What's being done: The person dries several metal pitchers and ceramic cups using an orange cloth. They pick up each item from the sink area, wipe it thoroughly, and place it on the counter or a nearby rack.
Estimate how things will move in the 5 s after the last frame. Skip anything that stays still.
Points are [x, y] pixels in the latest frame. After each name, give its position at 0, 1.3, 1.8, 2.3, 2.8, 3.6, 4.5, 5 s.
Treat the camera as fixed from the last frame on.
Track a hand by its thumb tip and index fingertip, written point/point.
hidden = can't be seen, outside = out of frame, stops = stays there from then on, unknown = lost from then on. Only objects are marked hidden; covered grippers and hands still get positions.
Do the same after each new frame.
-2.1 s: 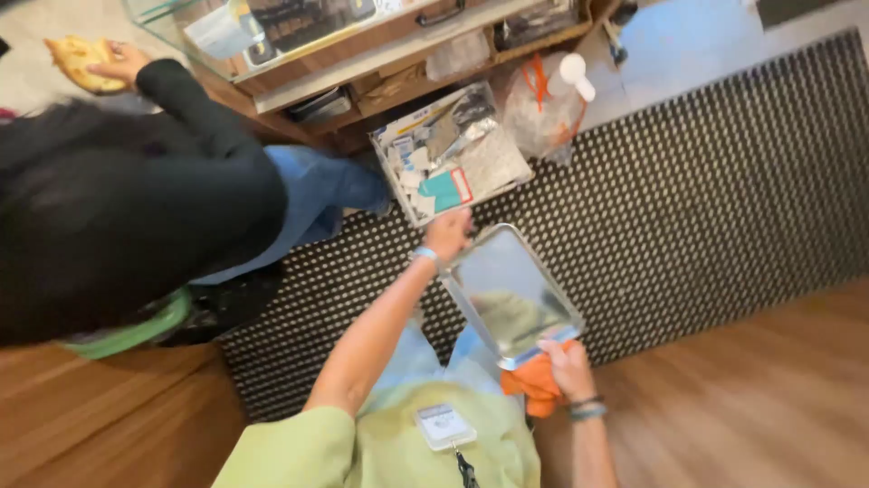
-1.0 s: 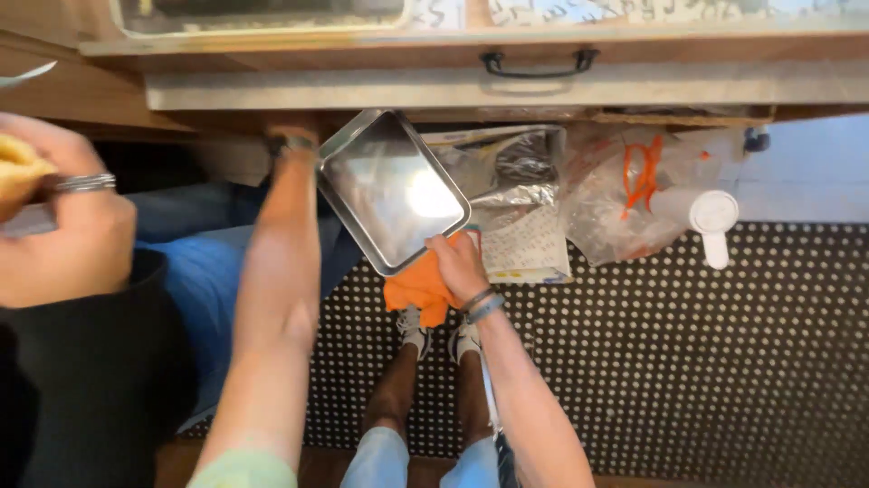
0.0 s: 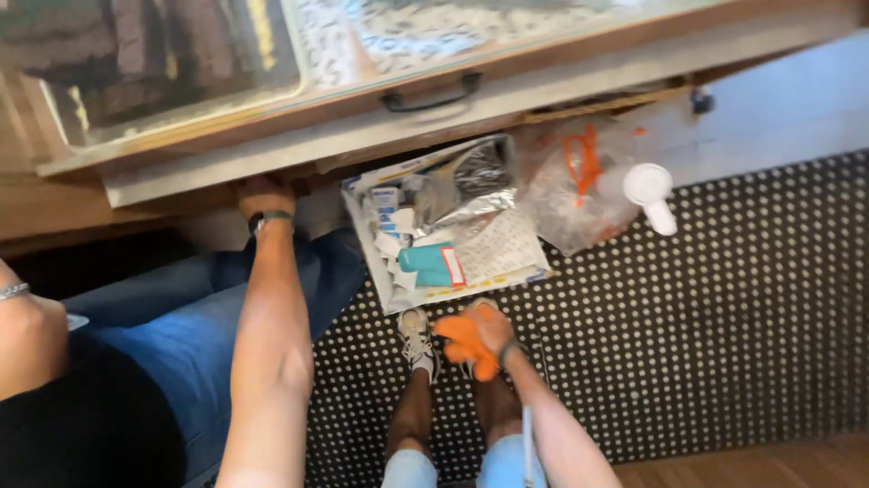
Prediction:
orange cloth: [464, 343] outside outside outside outside hidden hidden hidden
left hand: [283, 181]/[275, 184] outside outside outside outside outside outside outside
right hand: [459, 307]/[472, 308] outside outside outside outside outside outside outside

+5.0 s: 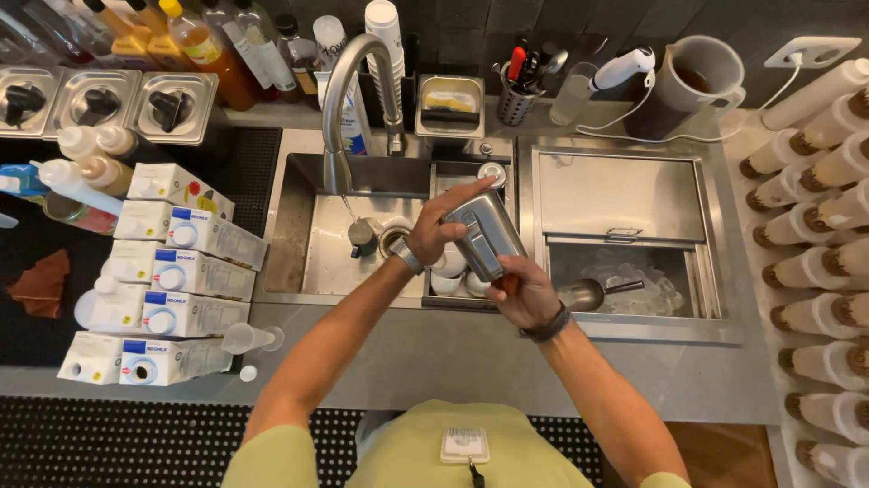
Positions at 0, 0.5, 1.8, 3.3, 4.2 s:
orange cloth: hidden hidden [491, 279] [446, 293] [517, 359]
large steel milk pitcher: [486, 233] [467, 241] hidden [453, 346] [458, 359]
left hand: [467, 231]/[491, 177] [473, 203]/[467, 192] [482, 229]/[470, 246] [415, 304]/[411, 327] [435, 328]/[439, 349]
right hand: [494, 248]/[494, 259] [446, 263]/[446, 251] [475, 271]/[472, 248] [472, 286]/[439, 301] [511, 343]/[515, 344]

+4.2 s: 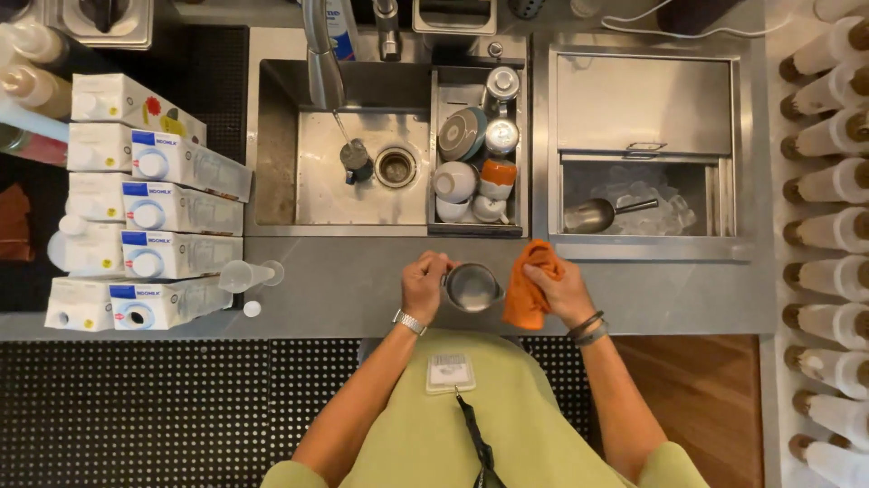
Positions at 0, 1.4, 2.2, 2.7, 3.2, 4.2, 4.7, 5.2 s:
orange cloth: [530, 285] [615, 346] [604, 324] [591, 301] [578, 277] [382, 80] [421, 94] [414, 132]
large steel milk pitcher: [471, 287] [490, 268] stops
small dark iridescent pitcher: [356, 160] [369, 180] [358, 162] [370, 160] [347, 139] [331, 152] [324, 158] [309, 166]
left hand: [446, 256]/[451, 277] [350, 180]/[347, 177] [335, 174]/[342, 178] [347, 173]/[350, 182] [331, 167]/[342, 171] [359, 157]/[349, 161] [380, 187]/[378, 187] [363, 185]/[363, 187]
right hand: [524, 268]/[528, 269] [636, 347]/[641, 353] [623, 321]/[625, 319] [608, 298]/[609, 299] [589, 283]/[598, 322] [373, 47]/[371, 61] [419, 56]/[428, 55] [453, 121]/[445, 119]

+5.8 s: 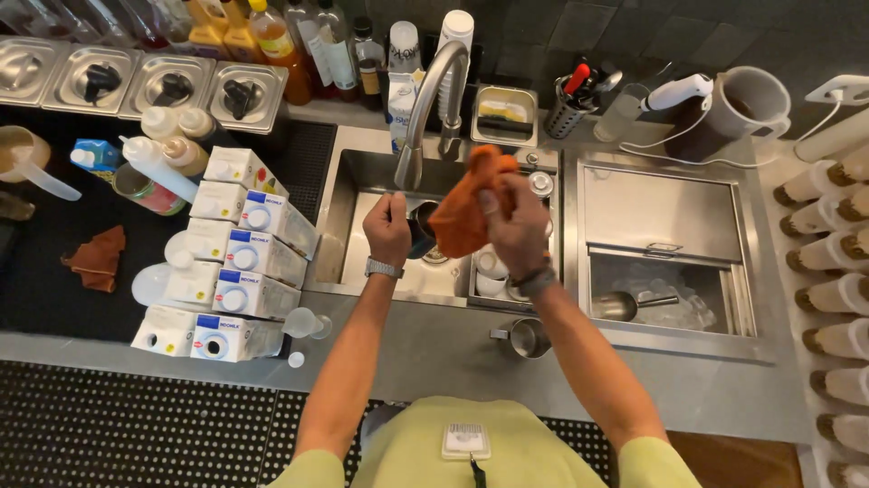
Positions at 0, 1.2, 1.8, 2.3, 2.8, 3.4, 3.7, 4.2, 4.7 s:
orange cloth: [470, 203] [463, 218] [452, 253] [460, 277] [441, 264] [498, 400] [547, 387] [565, 384] [670, 432]
small dark iridescent pitcher: [422, 228] hidden [433, 243] [451, 249] [412, 303] [443, 367] [487, 369] [498, 356] [498, 356]
left hand: [397, 192]/[401, 222] [452, 195]/[433, 229] [423, 200]/[421, 234] [429, 248]/[438, 273] [363, 280]/[381, 316] [424, 336]/[415, 357] [472, 348]/[458, 357] [487, 308]/[481, 306] [555, 193]/[549, 170]
right hand: [480, 192]/[491, 178] [449, 252]/[438, 258] [447, 262]/[442, 258] [430, 327]/[433, 292] [480, 279]/[398, 262] [478, 386]/[482, 373] [539, 404]/[544, 347] [556, 397]/[571, 345] [662, 437]/[687, 423]

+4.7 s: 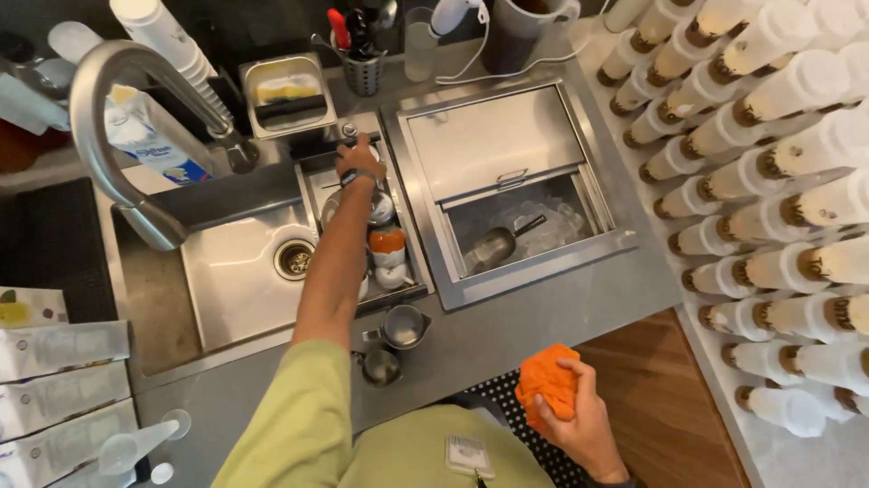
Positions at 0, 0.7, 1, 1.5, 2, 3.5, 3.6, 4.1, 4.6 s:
orange cloth: [546, 384] [425, 216] [251, 272] [318, 242] [334, 350] [259, 362] [215, 377] [317, 454] [437, 420]
slim steel milk pitcher: [363, 155] [289, 227] [209, 278] [234, 278] [253, 318] [155, 457] [142, 481] [242, 468] [329, 393]
left hand: [381, 165]/[366, 140] [265, 232]/[255, 202] [178, 252]/[202, 237] [189, 270]/[191, 250] [178, 362]/[201, 240] [168, 455]/[205, 483] [129, 474]/outside [226, 412]/[225, 440] [318, 363]/[308, 382]
right hand: [537, 395]/[561, 363] [413, 202]/[434, 174] [272, 323]/[257, 283] [286, 292]/[293, 266] [306, 335]/[292, 321] [232, 413]/[208, 425] [208, 410]/[194, 396] [289, 407]/[287, 411] [419, 412]/[445, 427]

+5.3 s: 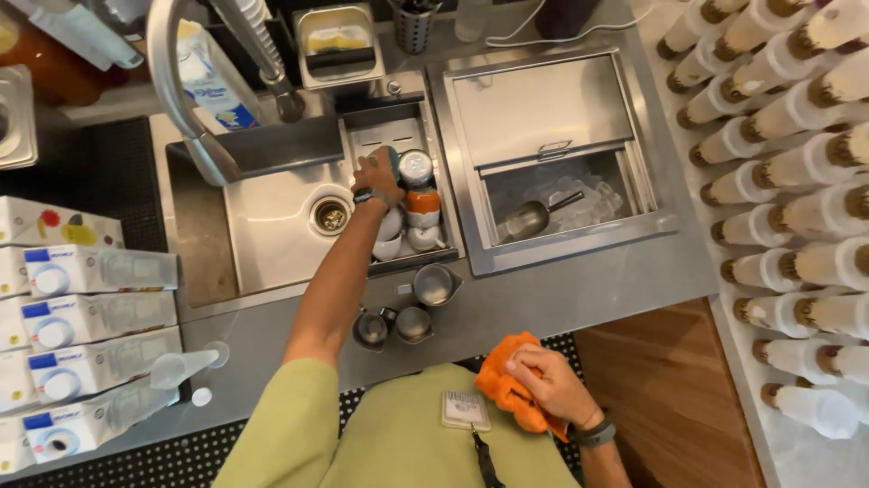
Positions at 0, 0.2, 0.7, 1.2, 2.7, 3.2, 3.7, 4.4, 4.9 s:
orange cloth: [513, 382] [537, 385] [553, 386] [539, 372] [387, 174] [370, 172] [331, 213] [349, 230] [318, 251]
shiny steel milk pitcher: [415, 168] [415, 168] [415, 168] [415, 168] [349, 150] [333, 145] [292, 163] [307, 172] [279, 184]
teal ceramic saucer: [383, 164] [377, 157] [406, 131] [395, 131] hidden hidden [374, 175] stops
left hand: [397, 193]/[385, 155] [387, 169]/[380, 136] [392, 146]/[412, 126] [389, 162]/[413, 137] [318, 131]/[331, 114] [273, 163]/[279, 138] [233, 194]/[228, 163] [263, 198]/[256, 166] [225, 213]/[223, 180]
right hand: [506, 361]/[531, 384] [536, 364]/[541, 388] [555, 362]/[570, 389] [542, 349]/[559, 374] [384, 231]/[385, 183] [386, 229]/[358, 175] [340, 253]/[331, 224] [350, 245]/[347, 248] [338, 289]/[287, 228]

